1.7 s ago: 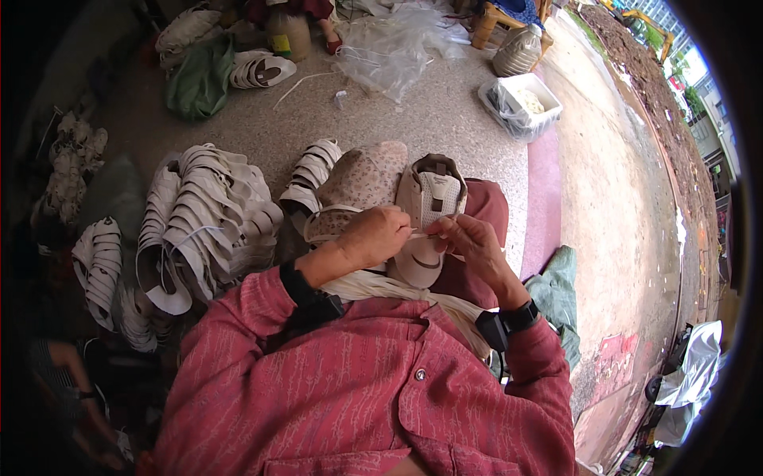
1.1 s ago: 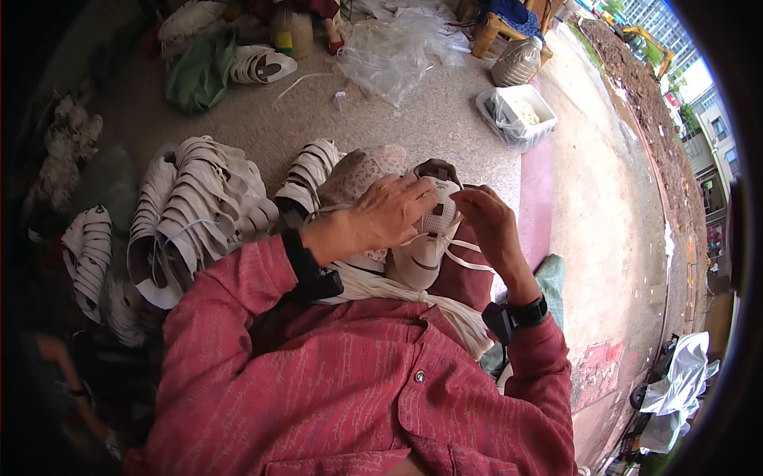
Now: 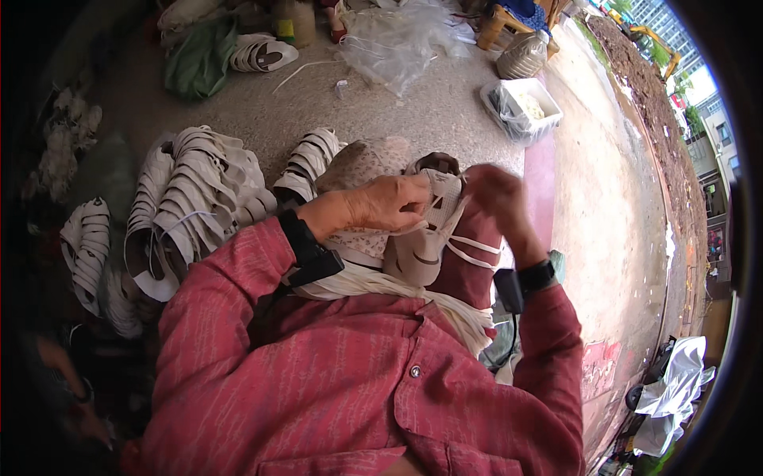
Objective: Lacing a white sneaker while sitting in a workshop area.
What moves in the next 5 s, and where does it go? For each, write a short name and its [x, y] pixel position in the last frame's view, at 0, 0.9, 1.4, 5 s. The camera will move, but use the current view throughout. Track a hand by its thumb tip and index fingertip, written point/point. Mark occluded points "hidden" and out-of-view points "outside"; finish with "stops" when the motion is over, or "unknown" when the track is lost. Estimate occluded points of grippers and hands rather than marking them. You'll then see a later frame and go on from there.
white sneaker: [424, 223] [425, 224] [425, 224] [452, 208]
white shoelace: [447, 226] [439, 204] [435, 208] hidden
left hand: [418, 224]/[410, 212] [436, 182]/[439, 188] [438, 201]/[434, 201] [431, 287]/[425, 275]
right hand: [473, 185]/[468, 179] [452, 179]/[451, 162] [443, 183]/[436, 182] unknown

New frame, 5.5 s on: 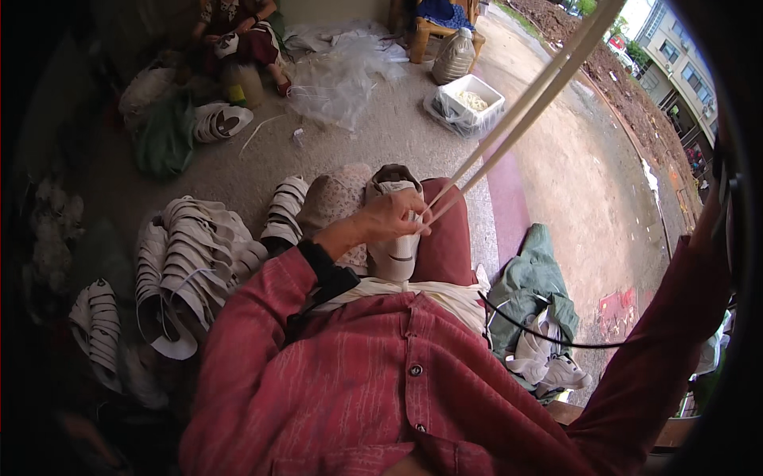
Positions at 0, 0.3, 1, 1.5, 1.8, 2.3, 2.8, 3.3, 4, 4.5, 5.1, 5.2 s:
white sneaker: [395, 228] [380, 225] stops
white shoelace: [459, 193] [399, 218] [372, 231] [396, 231] [399, 236] [400, 229] [404, 232] [361, 218] [384, 224] [388, 223] [399, 225] [399, 225]
left hand: [422, 212]/[421, 205] [310, 169]/[320, 176] [210, 245]/[216, 254] [386, 222]/[386, 216] [393, 221]/[393, 214] [393, 222]/[398, 219] [399, 222]/[397, 216] [183, 104]/[179, 104] [365, 228]/[354, 221] [362, 213]/[355, 208] [389, 233]/[388, 227] [390, 233]/[386, 229]
right hand: [661, 75]/[651, 68] [662, 135]/[653, 130] [421, 212]/[417, 213] [411, 228]/[410, 232] [406, 224]/[404, 229] [412, 224]/[410, 203] [407, 226]/[412, 214] [402, 211]/[405, 211] [424, 212]/[420, 219] [417, 217]/[413, 219] [421, 223]/[414, 222] [416, 225]/[413, 225]

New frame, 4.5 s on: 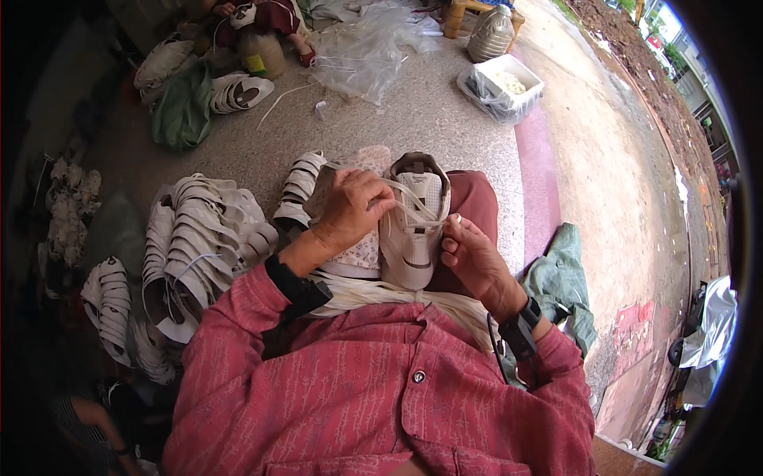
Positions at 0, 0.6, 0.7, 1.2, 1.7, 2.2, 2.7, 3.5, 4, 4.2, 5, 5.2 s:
left hand: [393, 204]/[386, 198] [420, 233]/[420, 225] [421, 232]/[418, 227] [423, 241]/[422, 233] [406, 206]/[408, 191] [393, 214]/[394, 202] [413, 226]/[408, 223] [411, 232]/[409, 225] [404, 238]/[412, 221] [403, 237]/[414, 221] [406, 230]/[409, 223] [411, 228]/[409, 224]
right hand: [456, 220]/[451, 220] [457, 229]/[451, 225] [452, 229]/[449, 228] [452, 227]/[442, 229] [456, 219]/[451, 231] [461, 271]/[453, 283] [485, 251]/[482, 244] [437, 234]/[437, 231] [438, 217]/[437, 236] [458, 208]/[451, 216] [433, 236]/[429, 222] [432, 231]/[426, 223]

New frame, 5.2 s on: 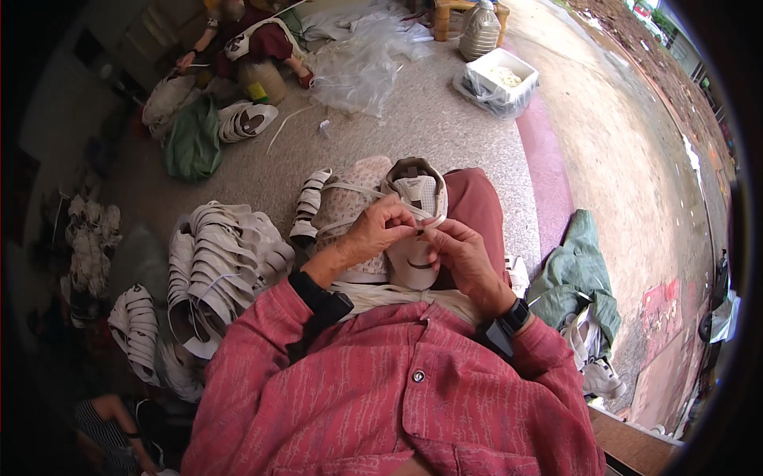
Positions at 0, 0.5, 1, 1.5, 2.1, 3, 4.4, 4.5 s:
white shoelace: [423, 224] [423, 218] [422, 228] [405, 211] [395, 211] [405, 225] [409, 231] [409, 232]
left hand: [412, 231]/[411, 227] [407, 209]/[404, 198] [410, 216]/[401, 204] [378, 176]/[369, 165] [360, 199]/[382, 201] [166, 241]/[173, 230] [402, 224]/[394, 230] [403, 224]/[395, 229]
right hand: [432, 232]/[425, 225] [449, 224]/[448, 211] [440, 231]/[441, 221] [435, 229]/[439, 225] [420, 208]/[414, 194] [613, 237]/[607, 237] [416, 229]/[416, 230] [416, 229]/[416, 229]

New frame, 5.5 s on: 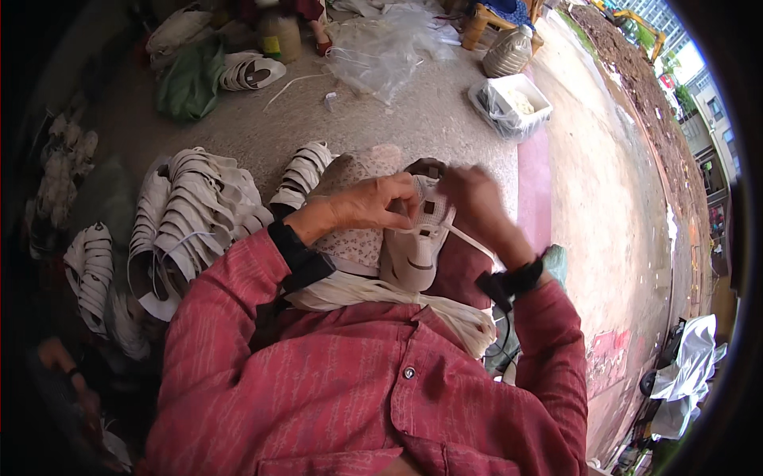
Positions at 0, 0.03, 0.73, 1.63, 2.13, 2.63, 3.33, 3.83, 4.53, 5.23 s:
white shoelace: [440, 223] [441, 221] [447, 217] [424, 217] [418, 217] [439, 224] [439, 229] [440, 223] [403, 252] [449, 225]
left hand: [410, 230]/[408, 217] [413, 231]/[409, 220] [417, 240]/[416, 229] [255, 155]/[269, 164] [312, 184]/[310, 180] [436, 209]/[441, 200] [434, 219]/[438, 213] [434, 208]/[439, 214] [429, 224]/[417, 214] [263, 109]/[250, 137]
right hand: [451, 191]/[449, 189] [466, 177]/[464, 176] [631, 204]/[631, 196] [591, 253]/[588, 251] [504, 204]/[498, 201] [455, 227]/[449, 234] [460, 226]/[452, 234] [469, 215]/[461, 226] [415, 316]/[407, 321] [544, 260]/[539, 266]

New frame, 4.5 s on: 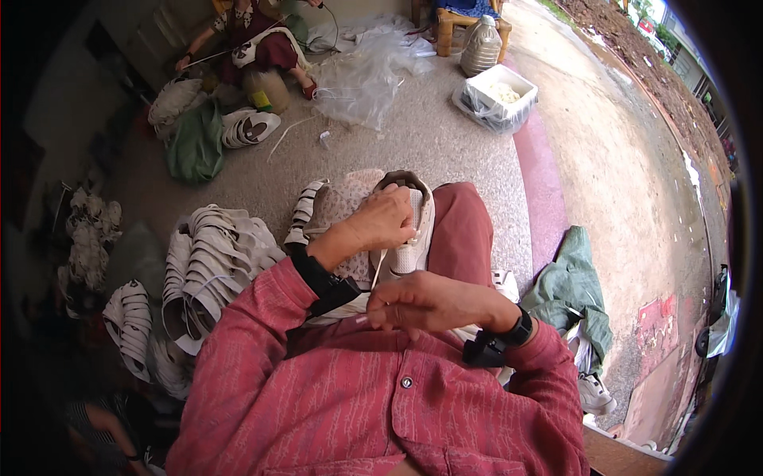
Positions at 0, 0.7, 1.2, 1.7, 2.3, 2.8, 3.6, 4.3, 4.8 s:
white shoelace: [380, 262] [413, 227] [416, 231] [426, 235] [431, 236] [411, 225] [402, 229] [407, 226] [406, 225]
left hand: [412, 232]/[400, 226] [232, 166]/[229, 190] [403, 219]/[402, 210] [420, 221]/[421, 217] [424, 226]/[424, 221] [374, 174]/[371, 173] [389, 209]/[390, 186] [406, 205]/[399, 196] [411, 203]/[404, 213]
right hand: [384, 315]/[380, 322] [541, 241]/[538, 248] [441, 229]/[441, 224] [439, 233]/[439, 232] [439, 229]/[436, 211] [430, 224]/[437, 213] [429, 235]/[423, 230] [438, 235]/[428, 228] [427, 227]/[420, 212]

